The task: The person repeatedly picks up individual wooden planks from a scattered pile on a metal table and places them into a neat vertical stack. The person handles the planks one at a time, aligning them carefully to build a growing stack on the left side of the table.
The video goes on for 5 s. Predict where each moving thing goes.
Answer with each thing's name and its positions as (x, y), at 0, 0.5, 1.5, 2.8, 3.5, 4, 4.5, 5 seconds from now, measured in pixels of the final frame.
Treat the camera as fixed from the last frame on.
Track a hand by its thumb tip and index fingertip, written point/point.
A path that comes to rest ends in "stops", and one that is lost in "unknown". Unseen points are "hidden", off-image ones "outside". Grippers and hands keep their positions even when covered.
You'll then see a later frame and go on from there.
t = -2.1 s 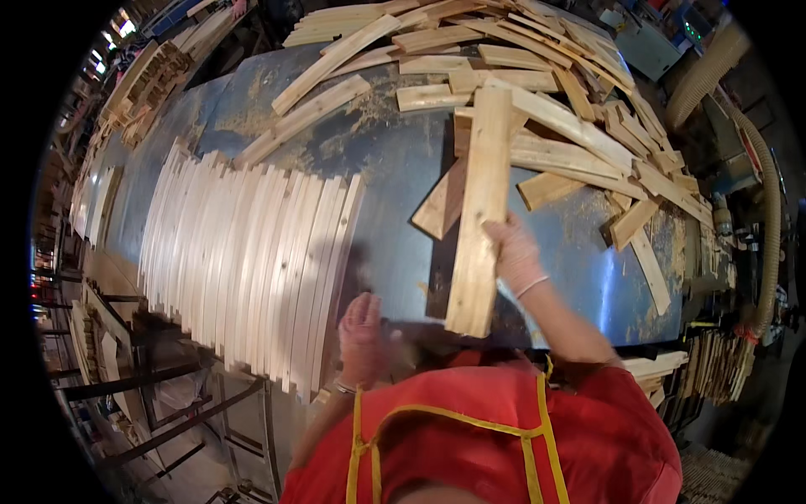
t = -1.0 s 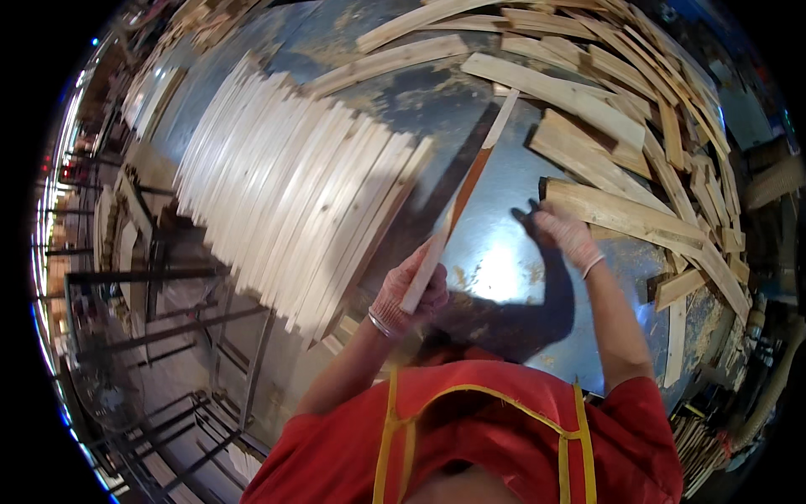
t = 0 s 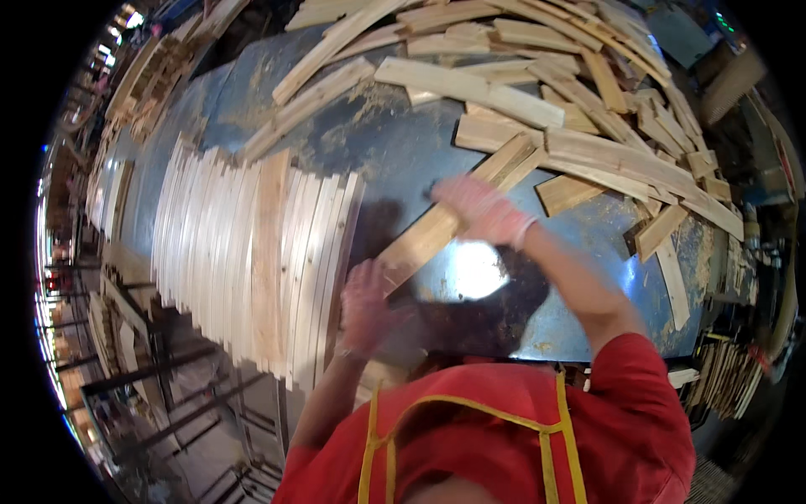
wooden plank: (456, 214) (443, 207) (342, 294) hidden hidden hidden hidden hidden
wooden plank: (620, 157) (605, 196) (553, 77) (636, 124) (612, 103) (479, 235) (428, 275) (366, 270)
pale wooden plank: hidden hidden hidden (349, 251) (374, 285) (374, 285) (371, 274) (342, 271)
wooden plank: hidden hidden hidden (548, 241) (465, 248) (441, 243) (441, 266) (355, 270)
left hand: (408, 313)/(382, 261) (392, 308)/(378, 279) (469, 320)/(441, 270) (345, 329)/(324, 312) (477, 282)/(475, 270) (457, 285)/(442, 275) (375, 342)/(369, 320) (361, 326)/(343, 298)
right hand: (460, 225)/(441, 192) (573, 169)/(573, 151) (537, 126)/(532, 121) (547, 256)/(539, 218) (631, 127)/(638, 122) (493, 297)/(499, 271) (433, 324)/(443, 283) (520, 225)/(507, 182)

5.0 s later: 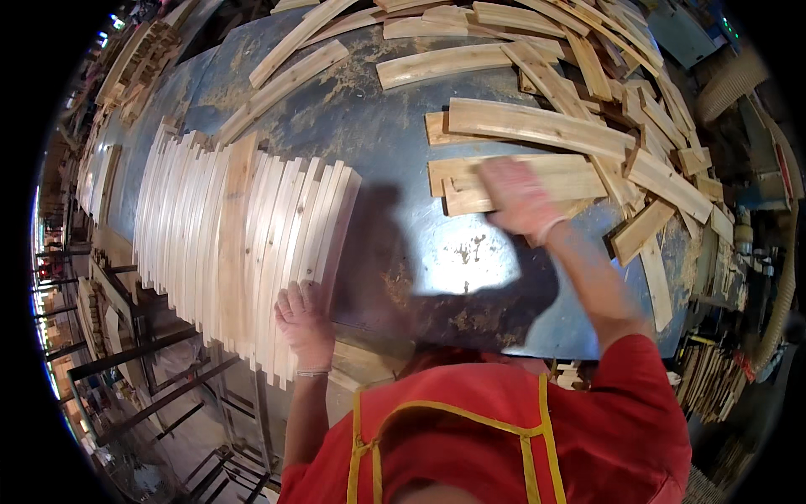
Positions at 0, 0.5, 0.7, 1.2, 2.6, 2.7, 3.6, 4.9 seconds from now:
pale wooden plank: (523, 189) (444, 151) (429, 194) (359, 248) (330, 291) hidden hidden hidden
knotty wooden plank: (567, 107) (567, 107) (547, 135) (501, 157) (360, 254) (360, 254) hidden hidden
bundle of wooden planks: hidden hidden hidden hidden hidden hidden (326, 289) (231, 225)
left hand: (324, 309)/(305, 279) (482, 241)/(463, 210) (425, 231)/(460, 231) (367, 312)/(381, 291) (436, 302)/(428, 290) (446, 320)/(431, 300) (309, 364)/(312, 358) (221, 309)/(240, 307)
right hand: (488, 212)/(476, 167) (441, 164)/(457, 111) (524, 132)/(543, 95) (506, 175)/(525, 164) (455, 209)/(463, 179) (430, 246)/(437, 213) (345, 293)/(357, 265) (227, 214)/(248, 191)

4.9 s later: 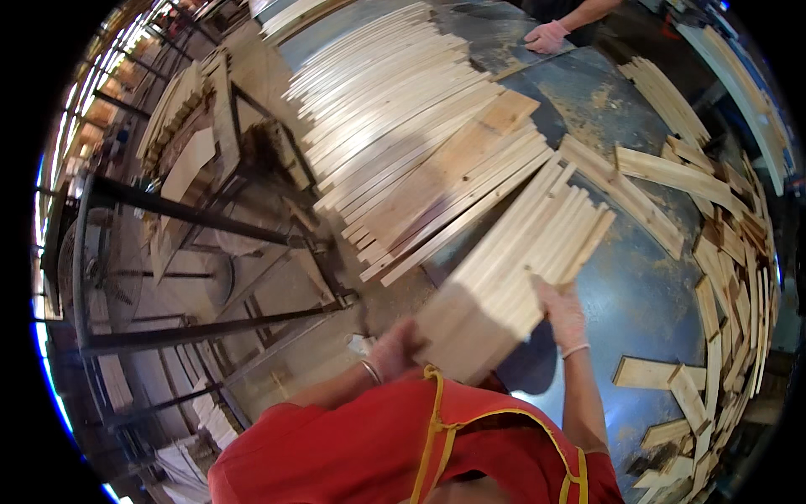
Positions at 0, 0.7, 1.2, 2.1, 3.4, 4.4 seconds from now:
tan wooden plank: (447, 170) (447, 170) (447, 170) (447, 170) (620, 241) (677, 345)
bundle of wooden planks: (510, 271) (570, 262) (568, 255) (517, 253) hidden hidden
left hand: (409, 319)/(422, 325) (569, 261)/(535, 216) (524, 233)/(537, 176) (483, 289)/(486, 256) (532, 298)/(544, 273) (645, 350)/(655, 334)
right hand: (538, 278)/(554, 265) (595, 271)/(601, 264) (559, 295)/(591, 277) (581, 183)/(608, 166) (592, 348)/(603, 326) outside

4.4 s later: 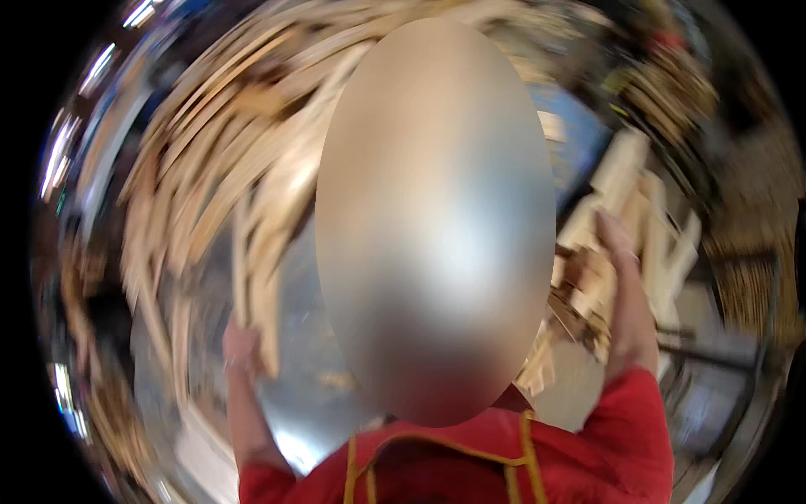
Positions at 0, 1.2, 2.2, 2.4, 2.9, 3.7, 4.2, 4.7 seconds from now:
wooden plank: hidden (295, 273) (243, 434) (235, 438) (242, 451) (242, 451) hidden hidden
wooden plank: hidden (292, 201) (292, 201) (292, 201) (292, 201) (303, 373) (243, 444) (248, 464)
wooden plank: hidden hidden hidden hidden hidden (323, 198) (323, 198) (289, 290)
yellowish wooden plank: hidden hidden hidden hidden (267, 193) (237, 302) stops
left hand: (252, 329)/(244, 308) (279, 434)/(249, 427) (292, 463)/(288, 448) (290, 469)/(274, 463) (303, 443)/(282, 434) (341, 413)/(310, 382) (298, 475)/(280, 468) (278, 415)/(267, 397)
right hand: (609, 215)/(606, 216) (300, 276)/(305, 261) (277, 413)/(276, 410) (261, 453)/(261, 439) (306, 225)/(308, 232) (329, 401)/(340, 386) (332, 293)/(341, 302) (317, 334)/(312, 328)

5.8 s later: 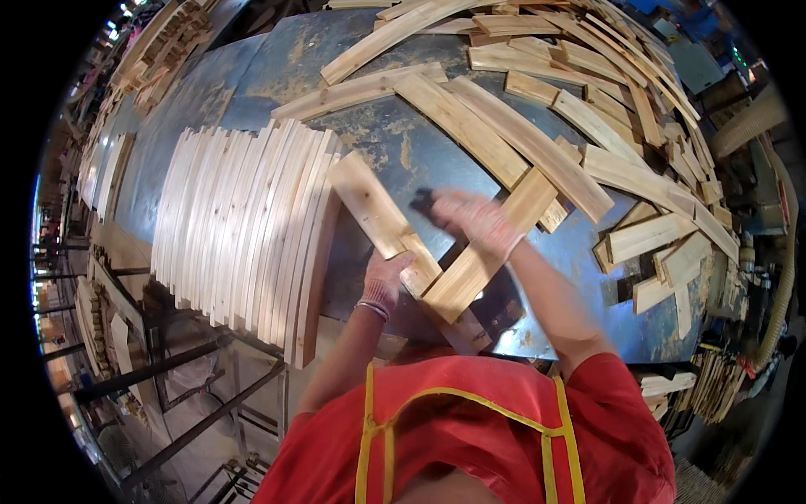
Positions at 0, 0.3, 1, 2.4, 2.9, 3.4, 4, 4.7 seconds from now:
knotty wooden plank: (401, 246) (366, 239) (338, 224) hidden hidden hidden hidden hidden
wooden plank: (531, 142) (476, 120) (506, 250) (362, 222) (354, 255) hidden hidden hidden
yellowish wooden plank: (491, 246) (491, 246) (350, 228) hidden hidden hidden hidden hidden
wooden plank: hidden hidden hidden (538, 239) (550, 235) (480, 269) (367, 269) hidden
bundle of wooden planks: hidden hidden hidden hidden hidden hidden (342, 262) (368, 259)
left hand: (414, 252)/(404, 236) (371, 252)/(354, 239) (345, 284)/(327, 251) (351, 294)/(336, 276) (466, 305)/(461, 261) (435, 332)/(424, 292) (288, 326)/(268, 323) (381, 313)/(357, 293)
right hand: (445, 203)/(445, 194) (512, 174)/(530, 138) (367, 283)/(376, 255) (356, 315)/(360, 288) (495, 256)/(486, 243) (604, 218)/(617, 193) (372, 316)/(380, 288) (371, 152)/(379, 114)

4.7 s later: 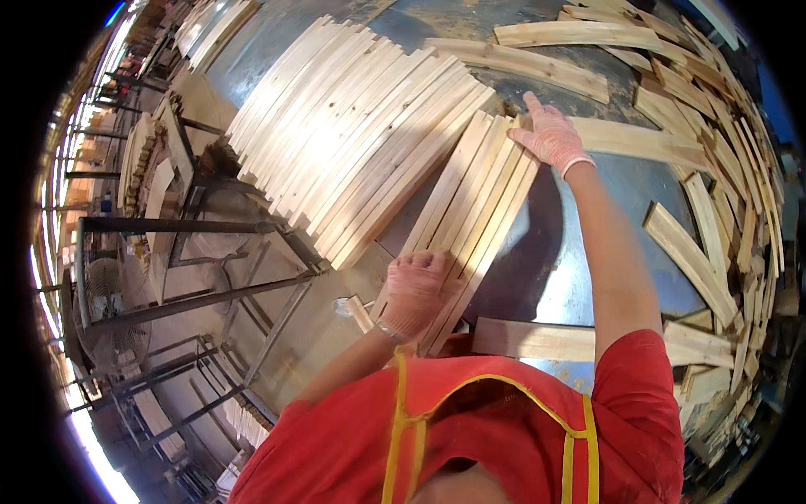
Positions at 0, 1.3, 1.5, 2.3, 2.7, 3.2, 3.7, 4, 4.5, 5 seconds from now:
bundle of wooden planks: (466, 227) (553, 131) (650, 117) (439, 207) (439, 207) (439, 207) hidden hidden hidden hidden
pale wooden plank: (554, 341) (554, 341) (554, 341) (554, 341) (578, 329) (539, 250) (519, 222) (479, 189) hidden hidden
wooden plank: hidden hidden hidden (679, 374) (670, 365) (675, 379) (653, 395) (622, 491) (635, 482) (634, 479)
left hand: (454, 285)/(441, 255) (490, 192)/(459, 118) (492, 173)/(479, 101) (487, 327)/(508, 293) (525, 348)/(548, 311) (487, 308)/(493, 292) (441, 276)/(450, 253) (424, 245)/(432, 201) (583, 340)/(606, 315) (582, 381)/(597, 351)
right hand: (517, 130)/(538, 98) (517, 210)/(568, 167) (533, 202)/(599, 153) (526, 264)/(536, 239) (668, 349)/(693, 358) (646, 374)/(660, 374) (563, 419)/(606, 409) (599, 475)/(604, 477) (628, 474)/(630, 480) (569, 439)/(567, 435)

